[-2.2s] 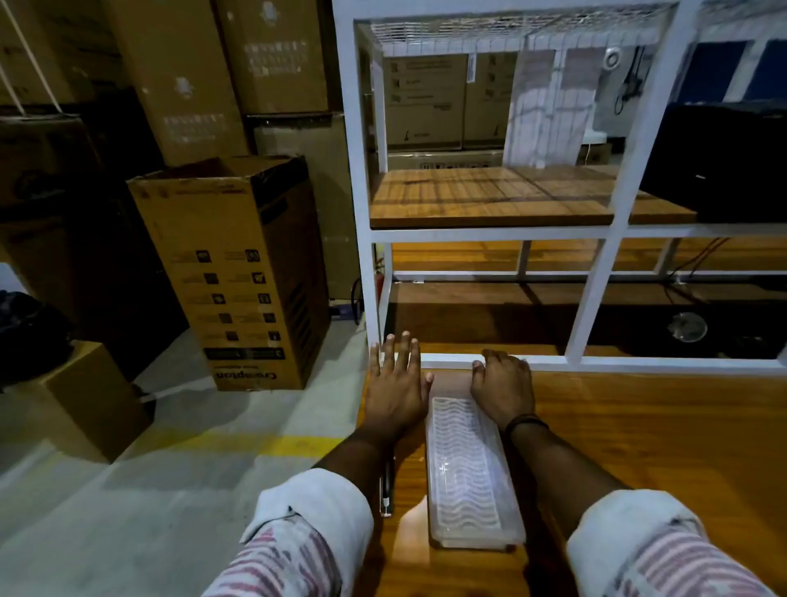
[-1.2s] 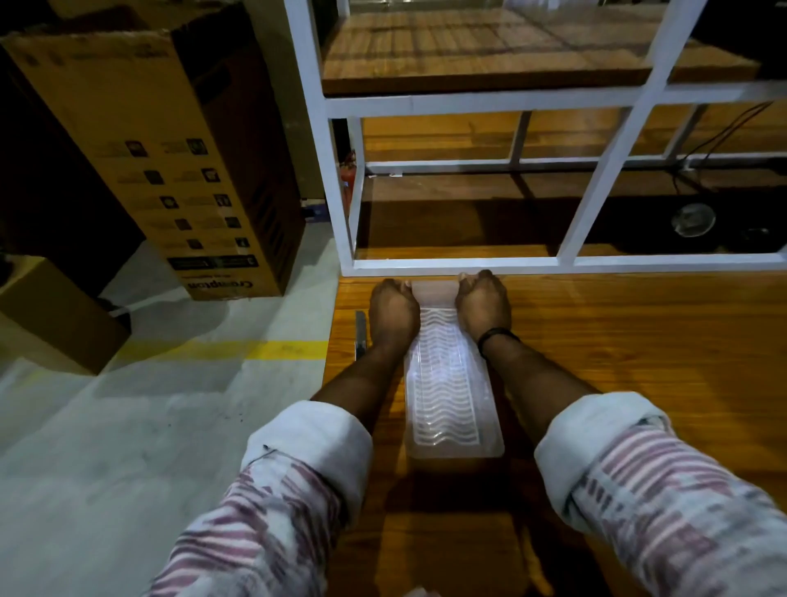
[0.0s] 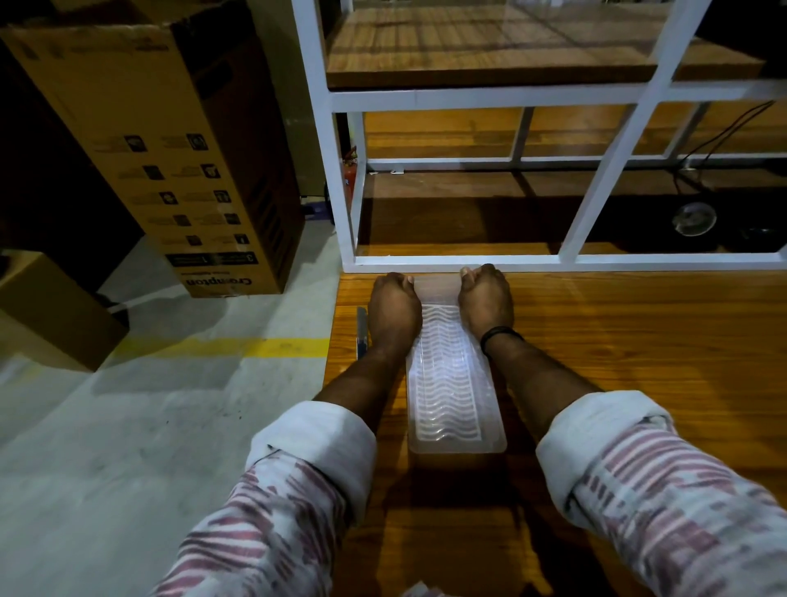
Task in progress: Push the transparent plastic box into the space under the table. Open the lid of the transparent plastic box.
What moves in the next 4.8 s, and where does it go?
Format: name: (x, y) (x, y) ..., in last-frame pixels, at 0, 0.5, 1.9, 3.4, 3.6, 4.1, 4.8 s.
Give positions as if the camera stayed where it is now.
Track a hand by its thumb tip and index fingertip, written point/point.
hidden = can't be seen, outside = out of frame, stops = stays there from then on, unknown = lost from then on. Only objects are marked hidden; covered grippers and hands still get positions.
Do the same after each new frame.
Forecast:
transparent plastic lid: (450, 362) (447, 363) (445, 365) (444, 371) (444, 369) (448, 364) (515, 374)
left hand: (406, 272)/(407, 282) (391, 317)/(402, 327) (392, 415)/(416, 388) (394, 428)/(418, 394) (397, 427)/(417, 396) (400, 415)/(423, 399) (401, 416)/(405, 406)
right hand: (466, 266)/(475, 275) (467, 309)/(481, 309) (396, 450)/(436, 385) (403, 431)/(448, 388) (386, 427)/(446, 400) (424, 393)/(455, 359) (550, 403)/(556, 359)

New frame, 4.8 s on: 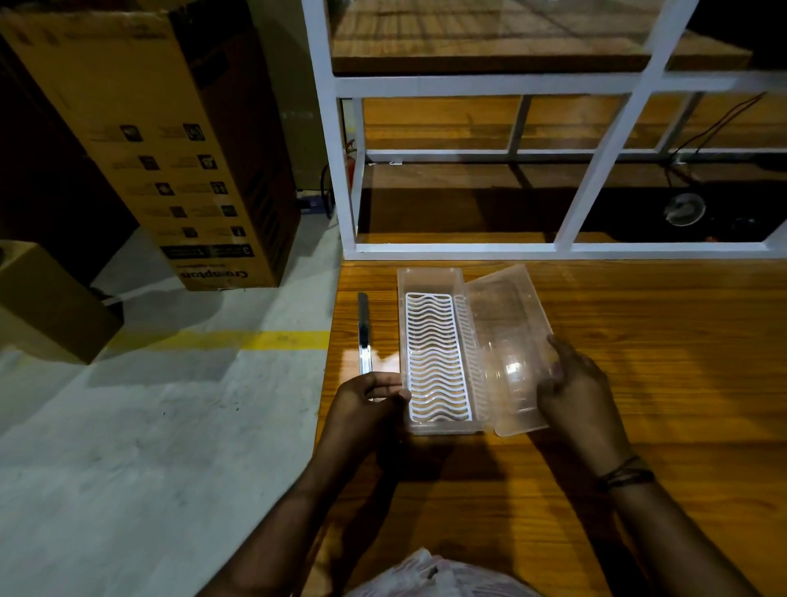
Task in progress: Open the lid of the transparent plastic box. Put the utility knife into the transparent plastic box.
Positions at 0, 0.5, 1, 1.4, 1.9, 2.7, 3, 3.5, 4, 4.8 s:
metal utility knife: (364, 345) (364, 345) (364, 345) (365, 346) (369, 341) (378, 318) (421, 321) (429, 324) (431, 330) (430, 332)
left hand: (404, 393)/(407, 383) (400, 394)/(407, 384) (392, 387)/(399, 385) (384, 366)/(353, 366) (377, 363)/(358, 367) (387, 337)/(379, 341) (429, 351)/(420, 354) (447, 409)/(424, 325) (447, 414)/(429, 319) (442, 401)/(422, 313)
right hand: (546, 381)/(552, 339) (532, 397)/(541, 388) (542, 392)/(547, 374) (526, 385)/(534, 361) (523, 390)/(529, 370) (476, 341)/(472, 330) (439, 301)/(424, 311) (437, 304)/(429, 305) (438, 314)/(436, 299) (436, 347)/(436, 318)

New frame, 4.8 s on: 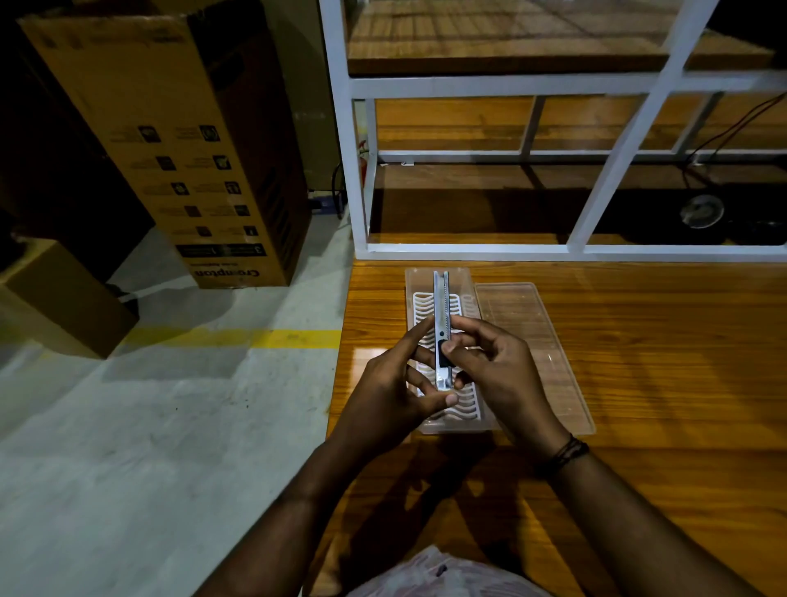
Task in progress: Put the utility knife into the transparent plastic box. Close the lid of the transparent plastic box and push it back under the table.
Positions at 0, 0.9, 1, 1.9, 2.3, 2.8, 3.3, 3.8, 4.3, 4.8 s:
transparent plastic lid: (529, 354) (529, 354) (529, 354) (529, 354) (529, 354) (529, 354) (529, 354) (525, 356) (518, 339) (467, 333)
metal utility knife: (443, 331) (444, 333) (443, 332) (436, 339) (439, 345) (440, 343) (441, 351) stops
left hand: (453, 400)/(434, 312) (458, 400)/(438, 314) (455, 399)/(435, 315) (424, 384)/(410, 333) (425, 387)/(411, 335) stops
right hand: (448, 346)/(448, 318) (451, 352)/(449, 320) (450, 352)/(449, 319) (439, 355)/(431, 334) (437, 358)/(430, 347) (433, 368)/(436, 350) (478, 341)/(474, 316) (519, 389)/(561, 361) (522, 344)/(507, 321) (436, 344)/(464, 305)

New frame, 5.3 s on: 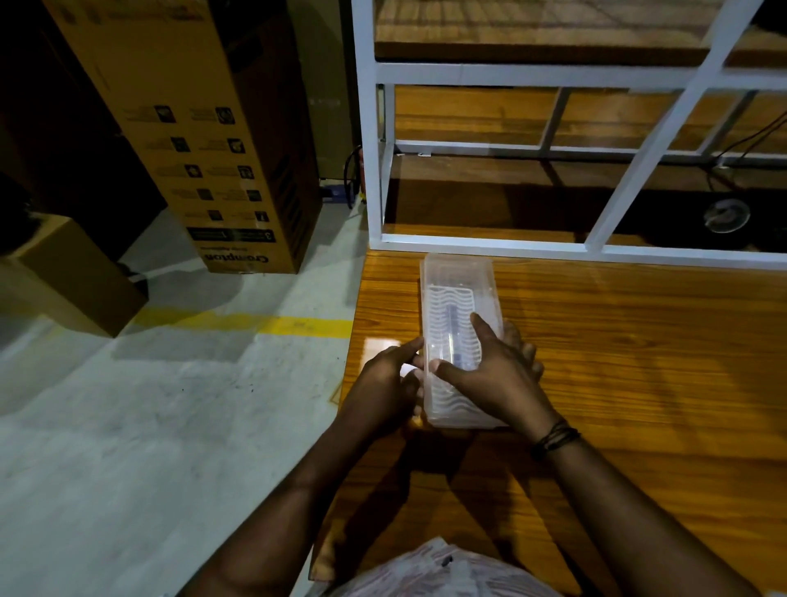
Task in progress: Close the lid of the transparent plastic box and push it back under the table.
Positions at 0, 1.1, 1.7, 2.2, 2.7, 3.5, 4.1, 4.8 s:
left hand: (416, 368)/(424, 333) (435, 406)/(423, 386) (419, 366)/(423, 369) (430, 333)/(418, 322) (430, 333)/(420, 285) (424, 288)/(417, 272) (413, 291)/(412, 256) (426, 284)/(408, 260)
right hand: (433, 360)/(477, 311) (504, 405)/(519, 433) (508, 359)/(507, 373) (496, 333)/(498, 322) (493, 326)/(490, 290) (487, 296)/(490, 258) (482, 292)/(488, 255) (479, 290)/(494, 278)

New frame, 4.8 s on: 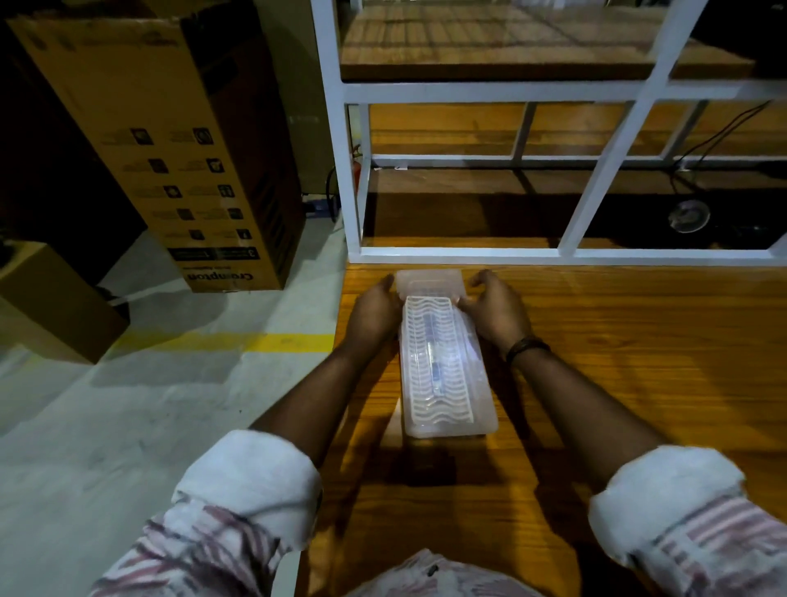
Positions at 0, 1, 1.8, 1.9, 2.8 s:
left hand: (403, 296)/(386, 273) (400, 333)/(368, 302) (404, 369)/(379, 322) (402, 372)/(380, 331) (405, 374)/(385, 328)
right hand: (456, 300)/(470, 287) (470, 327)/(472, 310) (478, 362)/(474, 334) stops

